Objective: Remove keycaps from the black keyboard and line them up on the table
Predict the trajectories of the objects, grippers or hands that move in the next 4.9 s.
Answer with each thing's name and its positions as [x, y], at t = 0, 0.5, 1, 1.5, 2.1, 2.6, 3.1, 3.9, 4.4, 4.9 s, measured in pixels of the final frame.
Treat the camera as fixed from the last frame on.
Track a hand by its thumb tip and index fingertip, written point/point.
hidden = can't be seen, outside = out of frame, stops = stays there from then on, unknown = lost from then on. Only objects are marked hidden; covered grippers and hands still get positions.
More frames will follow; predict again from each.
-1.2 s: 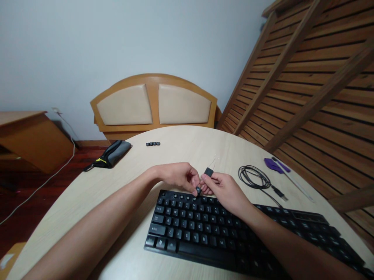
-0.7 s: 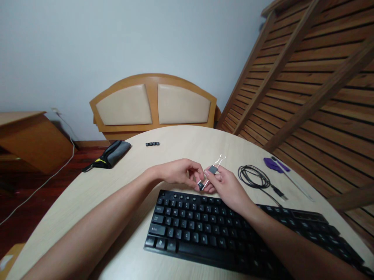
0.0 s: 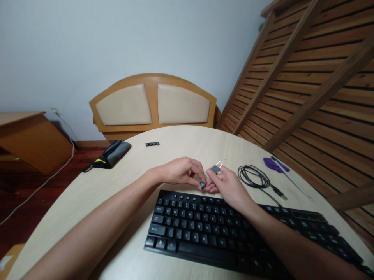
wire keycap puller with black grip: [215, 170] [214, 170] [212, 171] [211, 171] [210, 172] [211, 172] [210, 172] [210, 172] [209, 171] [204, 173]
black keycap: [202, 185] [188, 151] [167, 146] [166, 142] [161, 143] stops
black keyboard: [240, 233] [240, 233] [240, 233] [240, 233] [240, 233] [240, 233] [240, 233] [240, 233] [239, 237] [231, 234]
left hand: [202, 189]/[209, 188] [188, 153]/[189, 150] [166, 148]/[168, 147] [166, 143]/[167, 142] [161, 144]/[162, 141] [161, 144]/[161, 142] [160, 144]/[162, 142] [192, 192]/[198, 190] [192, 208]/[198, 207] [183, 203]/[184, 206]
right hand: [203, 170]/[207, 174] [203, 171]/[206, 174] [201, 171]/[206, 176] [200, 172]/[204, 177] [200, 174]/[203, 178] [201, 174]/[203, 178] [200, 173]/[203, 178] [201, 173]/[205, 180] [200, 173]/[203, 179] [197, 174]/[194, 178]

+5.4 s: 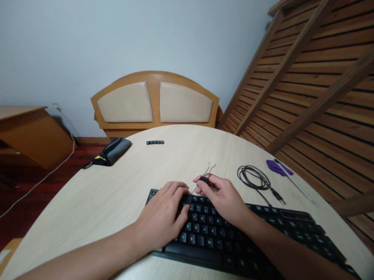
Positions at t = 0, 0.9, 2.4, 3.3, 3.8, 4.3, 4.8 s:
left hand: [187, 205]/[193, 195] [188, 206]/[192, 199] [188, 206]/[194, 198] [190, 205]/[193, 199] [189, 203]/[192, 197] [189, 205]/[197, 204] [191, 207]/[199, 204]
right hand: [197, 181]/[192, 182] [195, 189]/[190, 193] [197, 184]/[197, 196] [196, 188]/[191, 196] [196, 185]/[193, 196] [196, 186]/[190, 186] [194, 189]/[195, 198]

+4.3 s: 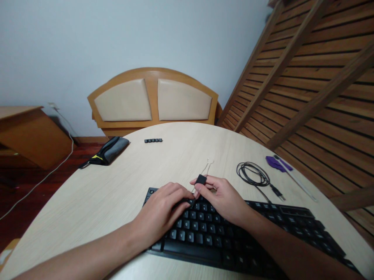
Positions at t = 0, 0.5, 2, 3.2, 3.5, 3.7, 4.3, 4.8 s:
wire keycap puller with black grip: [201, 180] [200, 180] [201, 177] [200, 178] [200, 178] [200, 178] [207, 173] [207, 176]
black keycap: [193, 199] [193, 196] [177, 147] [164, 140] stops
left hand: [187, 203]/[196, 202] [189, 206]/[197, 202] [176, 150]/[177, 147] [164, 141]/[165, 139] [163, 141]/[164, 138] [163, 141]/[164, 139] [177, 145]/[178, 142] [192, 205]/[191, 197]
right hand: [194, 184]/[188, 184] [192, 188]/[194, 196] [193, 182]/[193, 191] [193, 183]/[193, 193] [193, 182]/[193, 193] [193, 183]/[193, 193] [201, 175]/[196, 177] [200, 178]/[197, 184]

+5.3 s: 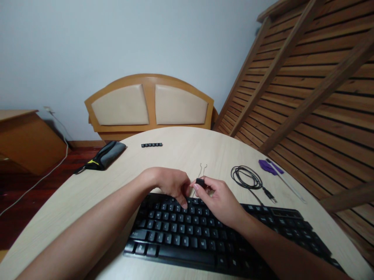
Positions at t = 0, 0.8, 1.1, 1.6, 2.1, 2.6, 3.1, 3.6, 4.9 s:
wire keycap puller with black grip: [200, 182] [198, 187] [199, 191] [203, 185] [203, 183] [204, 180] [211, 173] [215, 170] [216, 168]
black keycap: hidden hidden hidden [193, 202] [193, 202] [193, 202] [197, 191] [198, 183] [200, 179]
left hand: [185, 210]/[184, 201] [186, 210]/[185, 201] [186, 210]/[185, 201] [185, 211]/[185, 200] [185, 211]/[184, 201] [185, 211]/[185, 201] [198, 202]/[190, 195] [201, 192]/[194, 186] [200, 184]/[203, 176]
right hand: [193, 185]/[191, 192] [193, 190]/[192, 196] [193, 193]/[194, 199] [196, 186]/[198, 196] [196, 186]/[200, 200] [197, 183]/[198, 196] [201, 175]/[197, 184] [205, 169]/[199, 176] [206, 167]/[202, 176]

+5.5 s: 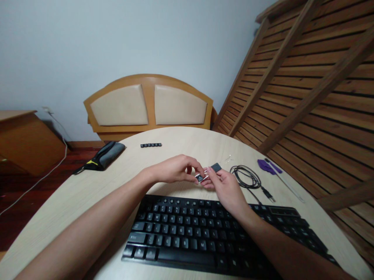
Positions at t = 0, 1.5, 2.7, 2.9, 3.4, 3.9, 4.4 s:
black keycap: [199, 178] [202, 165] [167, 151] [168, 151] [168, 145] [164, 145] [164, 145]
left hand: [201, 183]/[205, 180] [202, 169]/[204, 165] [167, 153]/[169, 149] [167, 152]/[169, 150] [166, 148]/[169, 145] [164, 145]/[166, 144] [163, 145]/[165, 144]

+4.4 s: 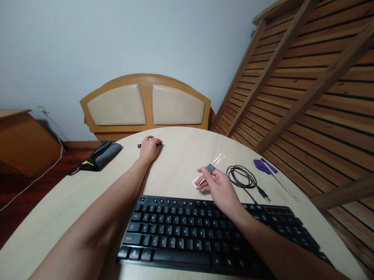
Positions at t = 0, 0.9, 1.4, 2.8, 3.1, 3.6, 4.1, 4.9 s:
wire keycap puller with black grip: [210, 169] [210, 168] [210, 168] [184, 185] [181, 179] [177, 179] [178, 181] [183, 185]
black keyboard: [215, 236] [215, 236] [215, 236] [214, 235] [202, 231] stops
left hand: [160, 145]/[162, 144] [166, 147]/[169, 145] [191, 199]/[192, 188] [185, 182]/[186, 185] [182, 178]/[185, 178] [179, 176]/[179, 176] [180, 181]/[181, 183] [184, 186]/[184, 189]
right hand: [200, 166]/[197, 172] [201, 166]/[196, 172] [201, 167]/[196, 173] [197, 214]/[195, 204] [183, 211]/[182, 200] [188, 201]/[184, 197] [190, 200]/[186, 198] [185, 208]/[186, 200]

